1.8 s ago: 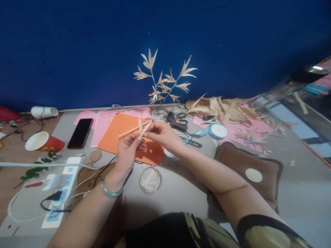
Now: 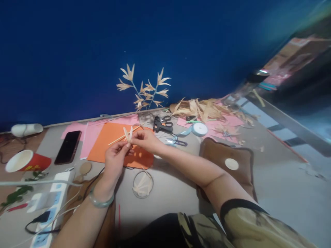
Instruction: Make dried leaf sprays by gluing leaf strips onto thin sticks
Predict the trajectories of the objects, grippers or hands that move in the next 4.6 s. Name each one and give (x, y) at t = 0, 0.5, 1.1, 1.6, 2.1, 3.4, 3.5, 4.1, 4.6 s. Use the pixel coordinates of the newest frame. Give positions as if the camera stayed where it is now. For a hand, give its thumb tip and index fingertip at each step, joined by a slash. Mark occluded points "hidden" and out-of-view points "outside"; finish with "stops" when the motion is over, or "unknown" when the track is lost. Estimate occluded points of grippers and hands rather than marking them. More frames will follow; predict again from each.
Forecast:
black hot glue gun: (159, 125) (159, 125) (159, 125) (159, 125) hidden (157, 124) (157, 122) (145, 130) (146, 132)
pale dried leaf strip: (131, 133) (131, 133) (130, 133) (130, 132) (127, 131) (128, 132) (127, 132) (128, 133) (133, 140)
right hand: (128, 141)/(132, 143) (128, 140)/(131, 142) (127, 140)/(131, 142) (127, 141)/(130, 142) (134, 129)/(135, 127) (165, 127)/(163, 121) (165, 126)/(163, 120) (147, 138)/(152, 142) (147, 139)/(145, 138)

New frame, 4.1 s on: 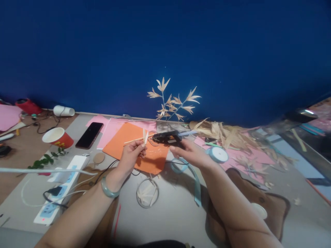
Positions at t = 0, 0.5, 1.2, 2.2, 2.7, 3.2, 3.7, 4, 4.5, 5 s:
pale dried leaf strip: (147, 137) (150, 145) (150, 145) (156, 139) (157, 144) (154, 139) stops
left hand: (145, 144)/(145, 144) (144, 144)/(143, 145) (141, 142)/(139, 143) (147, 146)/(146, 146) (150, 149)/(149, 150) stops
right hand: (169, 147)/(171, 152) (167, 148)/(164, 146) (168, 143)/(167, 137) (156, 139)/(157, 141) (155, 146)/(153, 143) (151, 142)/(154, 146) stops

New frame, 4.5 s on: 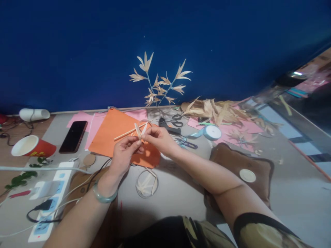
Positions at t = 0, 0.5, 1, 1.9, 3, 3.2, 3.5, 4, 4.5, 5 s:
black hot glue gun: (163, 123) (163, 123) (163, 123) (161, 120) (151, 136) stops
pale dried leaf strip: (138, 130) (137, 131) (133, 128) (127, 126) (131, 126) stops
pale dried leaf strip: (145, 129) (144, 130) (139, 128) (133, 124) (136, 126) (136, 127) stops
left hand: (142, 142)/(139, 140) (141, 141)/(139, 141) (138, 138)/(136, 140) (131, 135)/(132, 136) (132, 137)/(133, 138) stops
right hand: (140, 136)/(145, 140) (140, 136)/(144, 139) (160, 128)/(160, 127) (163, 129)/(161, 123) (154, 144)/(156, 146) (154, 144)/(156, 146) (154, 144)/(157, 147) (155, 143)/(161, 149) (155, 145)/(157, 148) (155, 143)/(158, 146)

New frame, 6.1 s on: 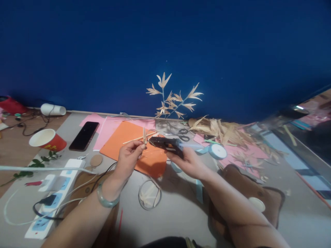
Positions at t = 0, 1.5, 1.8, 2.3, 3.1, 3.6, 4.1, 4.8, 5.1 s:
black hot glue gun: (165, 144) (172, 136) stops
pale dried leaf strip: (145, 135) (142, 134) (151, 140) (155, 143) (155, 142) (153, 142) (152, 143) (151, 141) (151, 141)
pale dried leaf strip: (150, 137) (149, 136) (158, 142) (162, 143) (160, 144) (159, 143) (159, 144) (156, 142) (156, 142)
left hand: (146, 145)/(145, 147) (146, 146)/(145, 146) (156, 151)/(153, 152) (159, 154)/(155, 154) (157, 153)/(154, 154) (156, 153)/(154, 154) (155, 153)/(154, 154) (153, 151)/(153, 152) (153, 151)/(152, 153)
right hand: (167, 153)/(165, 153) (177, 141)/(177, 132) (161, 150)/(156, 148) (159, 150)/(158, 154) (157, 150)/(157, 154) (158, 152)/(155, 153) (158, 154)/(154, 153) (156, 155)/(153, 151) (156, 156)/(153, 151)

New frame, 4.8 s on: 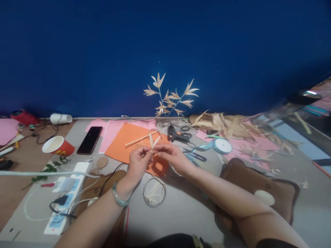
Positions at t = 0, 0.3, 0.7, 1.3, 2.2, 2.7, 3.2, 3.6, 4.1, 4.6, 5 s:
pale dried leaf strip: (151, 141) (150, 140) (151, 140) (150, 140) (149, 139) (151, 141) (150, 141) (149, 144) (158, 134) (148, 145) (147, 144)
pale dried leaf strip: (156, 141) (156, 141) (157, 141) (155, 140) (155, 139) (156, 141) (156, 139) (155, 141) (164, 132) (153, 142) (153, 142)
left hand: (153, 150)/(154, 151) (153, 150)/(153, 152) (154, 150)/(153, 151) (154, 149)/(153, 150) (152, 148)/(152, 149) (155, 150)/(155, 153) (155, 151)/(153, 149) (155, 153)/(154, 152) (153, 151)/(151, 144) (156, 154)/(154, 154) (156, 153)/(153, 154)
right hand: (157, 154)/(154, 149) (156, 155)/(153, 150) (157, 152)/(155, 148) (157, 154)/(153, 148) (156, 152)/(156, 147) (154, 152)/(155, 154) (155, 153)/(156, 155) (156, 154)/(156, 156) (162, 147)/(163, 149) (156, 155)/(156, 157) (156, 155)/(156, 157)

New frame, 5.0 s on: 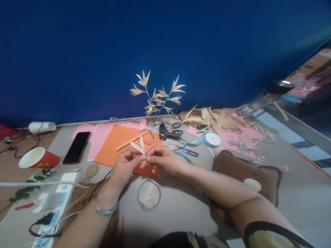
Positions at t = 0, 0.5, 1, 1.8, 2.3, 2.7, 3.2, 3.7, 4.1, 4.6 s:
pale dried leaf strip: (137, 147) (137, 148) (138, 146) (137, 144) (123, 137) (121, 135) (116, 135) (121, 136) (125, 138) (127, 139)
pale dried leaf strip: (142, 143) (143, 144) (142, 143) (142, 141) (128, 134) (126, 132) (121, 133) (127, 134) (130, 136) (132, 137)
left hand: (146, 155)/(144, 156) (145, 155)/(144, 155) (146, 155)/(146, 156) (146, 152)/(144, 155) (133, 145)/(131, 146) (129, 144)/(127, 143) (125, 143)/(123, 142) (130, 145)/(128, 145) (132, 148)/(130, 147) (134, 149)/(132, 147)
right hand: (146, 157)/(147, 159) (144, 158)/(147, 159) (145, 158)/(147, 159) (144, 155)/(146, 156) (149, 148)/(147, 146) (160, 149)/(156, 147) (173, 161)/(168, 159) (178, 179)/(176, 179) (174, 177)/(174, 178) (173, 177)/(173, 176)

